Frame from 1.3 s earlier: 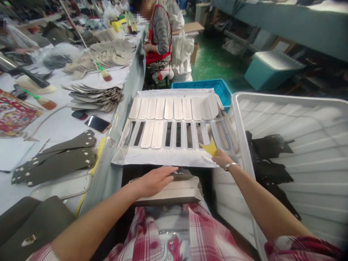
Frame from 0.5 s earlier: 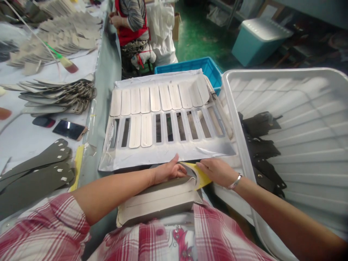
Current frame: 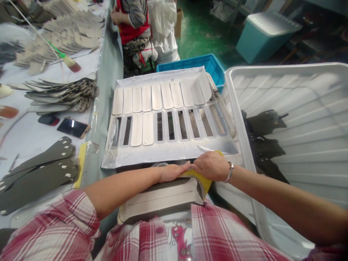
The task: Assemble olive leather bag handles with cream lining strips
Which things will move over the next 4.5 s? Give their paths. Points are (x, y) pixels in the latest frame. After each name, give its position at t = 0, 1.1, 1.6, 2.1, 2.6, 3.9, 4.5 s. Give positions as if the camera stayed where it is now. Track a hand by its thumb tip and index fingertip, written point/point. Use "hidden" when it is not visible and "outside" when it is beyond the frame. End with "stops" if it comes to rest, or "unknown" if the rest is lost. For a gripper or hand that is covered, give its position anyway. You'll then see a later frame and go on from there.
yellow plastic scraper: (203, 179) (215, 197) (223, 189) (225, 214) (218, 212) hidden (223, 223)
olive leather bag with cream base: (162, 199) (172, 206) (167, 201) (156, 205) (157, 203) (152, 199) (148, 206)
left hand: (190, 162)/(188, 177) (205, 195)/(203, 181) (192, 180)/(195, 177) (197, 214)/(194, 174) (195, 203)/(198, 175) (184, 196)/(197, 177) (187, 212)/(186, 179)
right hand: (190, 165)/(200, 169) (200, 182)/(211, 186) (215, 173)/(220, 183) (221, 212)/(218, 208) (216, 210)/(216, 208) unknown

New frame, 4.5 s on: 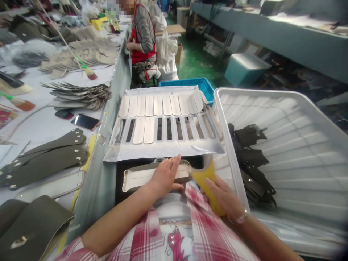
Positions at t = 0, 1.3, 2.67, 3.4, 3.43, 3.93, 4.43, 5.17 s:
yellow plastic scraper: (208, 184) hidden (194, 154) (196, 148) (196, 148) (186, 137) (169, 142) (134, 158)
left hand: (182, 186)/(182, 156) (180, 179)/(178, 160) (181, 179)/(179, 159) (184, 180)/(183, 160) (184, 180)/(183, 160) (183, 180)/(182, 161) (169, 182)/(164, 161) (123, 171)/(129, 163)

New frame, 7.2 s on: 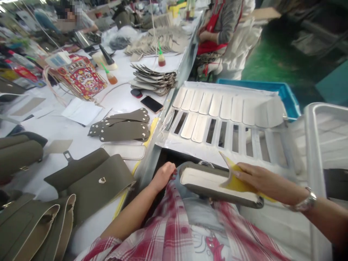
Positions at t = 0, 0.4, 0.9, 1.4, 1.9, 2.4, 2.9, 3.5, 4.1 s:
yellow plastic scraper: (240, 182) (221, 191) (190, 172) (230, 210) (200, 217) (175, 205) (184, 201) (185, 204) (191, 202)
olive leather bag with cream base: (217, 186) (202, 187) (197, 189) (207, 192) (223, 195) (221, 191) (227, 185) (230, 190) (234, 191)
left hand: (174, 164)/(178, 171) (182, 181)/(179, 189) (186, 177)/(180, 185) (184, 179)/(179, 177) (187, 180)/(179, 174) (186, 178)/(192, 165) (190, 167)/(194, 160) (193, 168)/(193, 166) (205, 170)/(197, 169)
right hand: (235, 173)/(232, 177) (210, 191)/(213, 185) (207, 188)/(196, 174) (219, 203)/(218, 200) (194, 205)/(193, 211) (180, 193)/(176, 201) (186, 190)/(185, 201) (188, 195)/(185, 206) (193, 191)/(192, 203)

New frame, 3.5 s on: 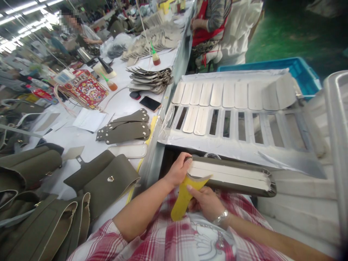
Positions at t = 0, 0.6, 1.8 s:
yellow plastic scraper: (185, 194) (191, 192) (214, 164)
olive leather bag with cream base: (230, 177) (236, 179) (200, 173)
left hand: (191, 159)/(192, 158) (204, 161)/(197, 161) (185, 173)/(184, 158)
right hand: (187, 185)/(186, 197) (194, 182)/(193, 193) (217, 154)/(215, 152)

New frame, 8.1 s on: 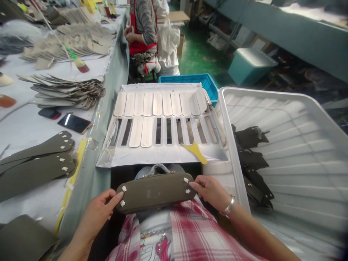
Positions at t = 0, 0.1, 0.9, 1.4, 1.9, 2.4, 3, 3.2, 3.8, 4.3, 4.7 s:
olive leather panel with metal studs: (156, 191) (158, 191) (150, 197) (129, 202) (144, 196) (139, 197) (155, 195) (160, 195) (160, 192) (135, 203) (124, 199)
left hand: (123, 194)/(116, 203) (124, 194)/(116, 203) (117, 194)/(113, 202) (114, 197)/(110, 203) (113, 198)/(109, 205) (114, 198)/(114, 191) (189, 202)/(186, 173) (190, 200)/(187, 177) (192, 208)/(190, 183) (134, 196)/(132, 191) (112, 198)/(109, 205)

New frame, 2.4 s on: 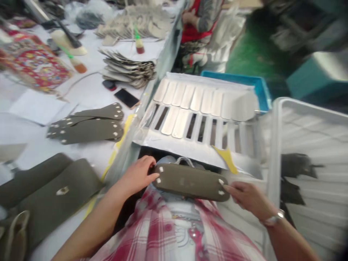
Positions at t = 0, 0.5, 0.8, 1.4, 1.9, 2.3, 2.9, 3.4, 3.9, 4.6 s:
olive leather panel with metal studs: (190, 182) (191, 184) (194, 185) (195, 183) (199, 184) (188, 178) (183, 178) (184, 178) (180, 178) (189, 182)
left hand: (158, 173)/(158, 167) (225, 206)/(227, 177) (227, 204)/(228, 181) (229, 212)/(232, 188) (182, 179)/(179, 174) (156, 172)/(151, 177) (155, 174)/(150, 178) (155, 175)/(154, 166) (156, 174)/(160, 158) (181, 194)/(182, 169)

